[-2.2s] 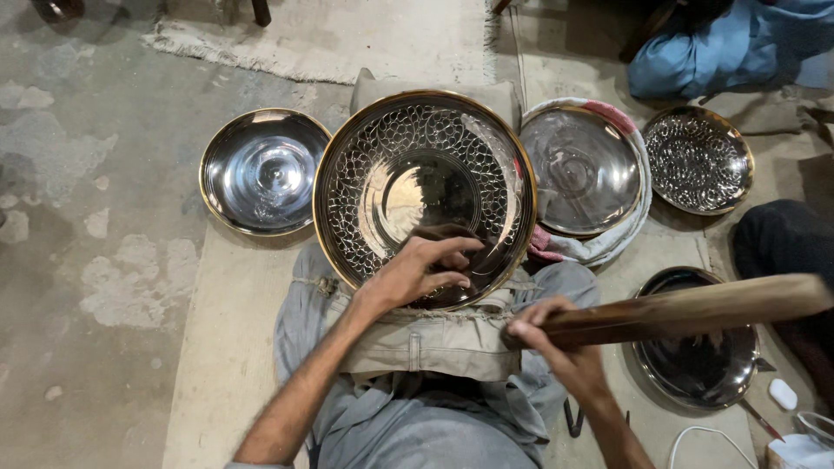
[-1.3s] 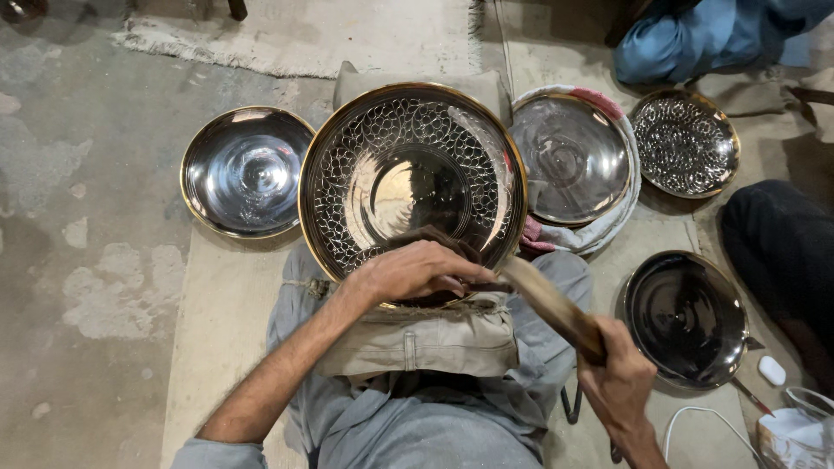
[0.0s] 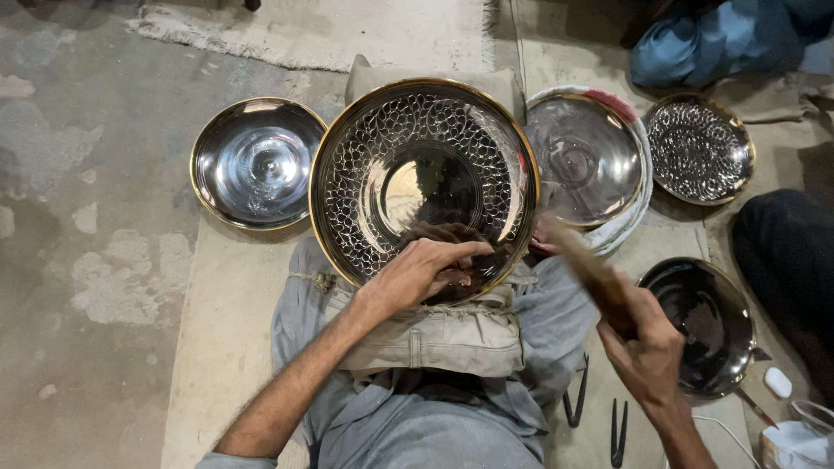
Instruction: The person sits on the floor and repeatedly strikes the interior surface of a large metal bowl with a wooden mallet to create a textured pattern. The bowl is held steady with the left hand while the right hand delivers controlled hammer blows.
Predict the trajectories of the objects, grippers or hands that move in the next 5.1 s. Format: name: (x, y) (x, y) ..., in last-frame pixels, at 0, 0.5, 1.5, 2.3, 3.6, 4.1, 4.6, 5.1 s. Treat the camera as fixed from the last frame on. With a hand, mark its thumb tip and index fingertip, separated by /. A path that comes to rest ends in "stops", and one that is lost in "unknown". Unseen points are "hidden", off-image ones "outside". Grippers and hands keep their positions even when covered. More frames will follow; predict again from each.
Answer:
long wooden mallet: (593, 278) (579, 272) (577, 210) (587, 252) (562, 291) (608, 299) (601, 282) (599, 238)
small dark metal engraving tool: (477, 259) (463, 251) (432, 251) (474, 257) (488, 263) (495, 277) (481, 256) (459, 240)
left hand: (469, 283)/(491, 245) (463, 275)/(477, 235) (454, 269)/(442, 228) (470, 283)/(485, 242) (471, 275)/(505, 247) (473, 285)/(509, 264) (463, 275)/(491, 241) (463, 263)/(471, 222)
right hand: (599, 316)/(618, 271) (602, 320)/(604, 263) (578, 226)/(551, 186) (597, 289)/(601, 232) (584, 337)/(587, 283) (589, 321)/(602, 287) (590, 309)/(600, 263) (592, 272)/(585, 218)

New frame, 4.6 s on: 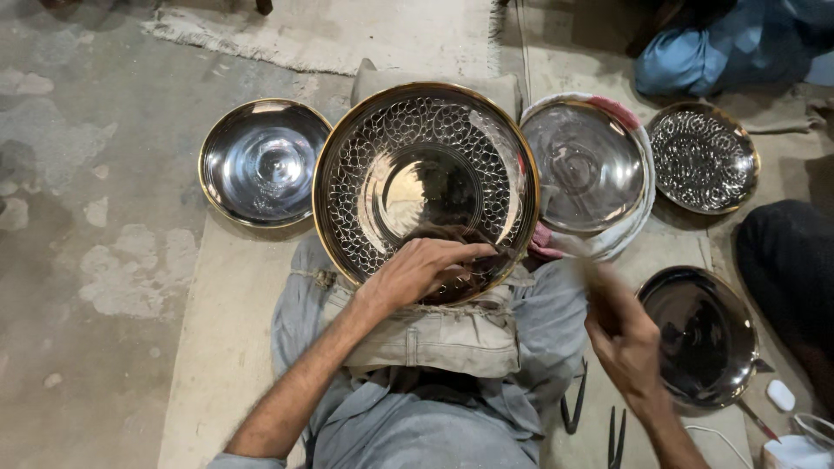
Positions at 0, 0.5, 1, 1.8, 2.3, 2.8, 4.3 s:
long wooden mallet: (602, 289) (600, 244) (597, 244) (550, 199) (551, 187) (566, 198) (566, 264)
small dark metal engraving tool: (482, 259) (460, 243) (457, 245) (423, 248) (424, 249) (429, 251) (474, 260)
left hand: (464, 278)/(492, 245) (463, 266)/(473, 225) (461, 267)/(469, 226) (447, 261)/(419, 233) (448, 262)/(421, 237) (452, 262)/(433, 229) (468, 284)/(490, 244)
right hand: (591, 316)/(601, 269) (593, 279)/(587, 225) (596, 281)/(583, 222) (550, 211)/(525, 178) (529, 198)/(496, 172) (555, 204)/(524, 176) (596, 295)/(598, 250)

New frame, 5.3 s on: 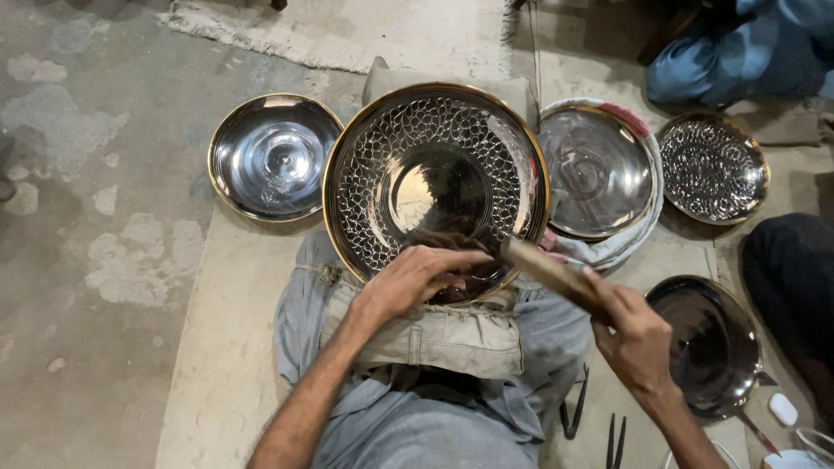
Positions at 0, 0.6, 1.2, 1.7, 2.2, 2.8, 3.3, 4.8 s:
long wooden mallet: (566, 283) (575, 231) (552, 185) (545, 187) (536, 185) (542, 183) (582, 206) (578, 306)
small dark metal engraving tool: (480, 270) (422, 247) (422, 256) (422, 256) (419, 255) (426, 254) (438, 256) (477, 265)
left hand: (465, 283)/(489, 249) (442, 270)/(416, 234) (440, 274)/(418, 240) (445, 273)/(417, 245) (446, 271)/(417, 244) (446, 271)/(424, 237) (455, 270)/(448, 231) (464, 287)/(495, 253)
right hand: (593, 310)/(602, 268) (595, 266)/(570, 209) (538, 187)/(494, 172) (530, 184)/(486, 177) (535, 188)/(484, 175) (537, 188)/(491, 164) (579, 221)/(549, 181) (593, 352)/(604, 303)

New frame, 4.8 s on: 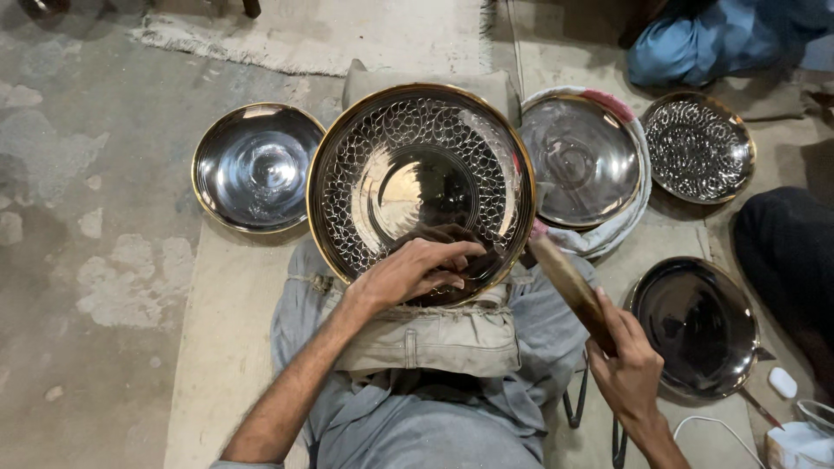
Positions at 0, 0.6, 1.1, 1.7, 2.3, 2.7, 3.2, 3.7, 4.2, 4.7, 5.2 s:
long wooden mallet: (576, 296) (562, 303) (564, 316) (600, 340) (604, 303) (560, 303) (561, 297) (577, 281) (562, 293) (592, 290) (589, 288)
small dark metal engraving tool: (472, 262) (483, 282) (486, 282) (460, 253) (492, 275) (487, 279) (473, 260) (461, 252) (476, 264) stops
left hand: (460, 285)/(488, 249) (454, 287)/(497, 271) (460, 293)/(494, 269) (459, 276)/(474, 234) (463, 286)/(497, 261) (463, 288)/(496, 264) (460, 279)/(482, 241) (461, 278)/(475, 235) (456, 281)/(488, 250) stops
right hand: (593, 340)/(602, 291) (587, 340)/(596, 306) (578, 351)/(592, 316) (544, 342)/(555, 334) (561, 331)/(581, 322) (577, 335)/(593, 317) (572, 333)/(590, 309) (588, 317)/(591, 273) (588, 332)/(594, 294) (591, 326)/(606, 287) (588, 323)/(598, 297)

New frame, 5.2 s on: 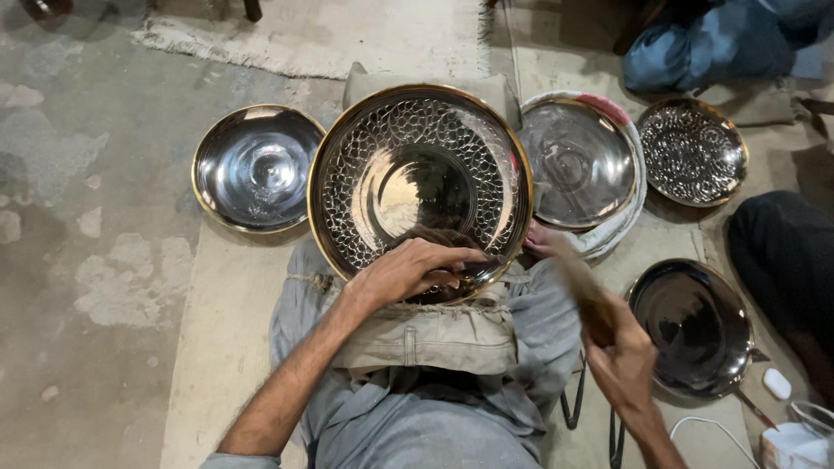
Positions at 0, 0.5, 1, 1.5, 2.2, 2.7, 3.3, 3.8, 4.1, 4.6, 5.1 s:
long wooden mallet: (585, 289) (568, 301) (587, 289) (530, 210) (516, 179) (555, 221) (557, 275) (550, 275) (583, 287) (586, 285) (582, 245)
small dark metal engraving tool: (474, 266) (455, 252) (430, 234) (430, 233) (433, 233) (457, 243) (480, 260) (473, 254) (483, 266) (474, 257) (465, 247)
left hand: (457, 284)/(486, 252) (450, 269)/(473, 239) (446, 262)/(438, 220) (445, 258)/(436, 220) (445, 260)/(440, 220) (454, 267)/(466, 227) (457, 278)/(488, 252) (457, 273)/(488, 242) (456, 273)/(493, 252) (454, 274)/(484, 243) (449, 271)/(473, 235)
right hand: (585, 324)/(594, 299) (582, 339)/(593, 303) (547, 322)/(557, 317) (562, 255)/(555, 197) (550, 230)/(528, 180) (569, 271)/(554, 213) (565, 311)/(585, 275) (560, 334)/(575, 287) (553, 327)/(574, 303) (555, 322)/(573, 295) (559, 300)/(572, 264)

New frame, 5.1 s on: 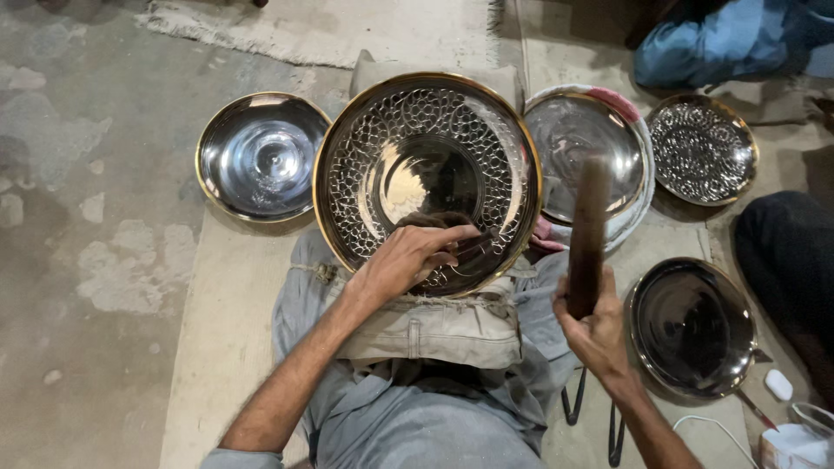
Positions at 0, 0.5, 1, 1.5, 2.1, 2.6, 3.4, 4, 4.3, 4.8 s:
long wooden mallet: (586, 241) (579, 215) (569, 221) (537, 233) (504, 191) (552, 199) (489, 169) (526, 192) (533, 194) (528, 213)
small dark metal engraving tool: (469, 241) (463, 239) (457, 239) (426, 228) (418, 230) (420, 234) (419, 225) (422, 228) (431, 227) (451, 234)
left hand: (452, 265)/(478, 229) (451, 262)/(470, 223) (450, 261)/(467, 221) (438, 250)/(432, 211) (436, 248)/(418, 214) (439, 248)/(419, 220) (435, 244)/(413, 209) (437, 242)/(421, 208) (442, 244)/(440, 211) (453, 253)/(464, 214)
right hand: (562, 297)/(576, 260) (562, 280)/(573, 236) (560, 275)/(564, 235) (579, 278)/(573, 228) (552, 226)/(532, 169) (555, 207)/(513, 171) (534, 202)/(511, 153) (531, 202)/(505, 159) (557, 214)/(537, 164) (566, 248)/(561, 195)

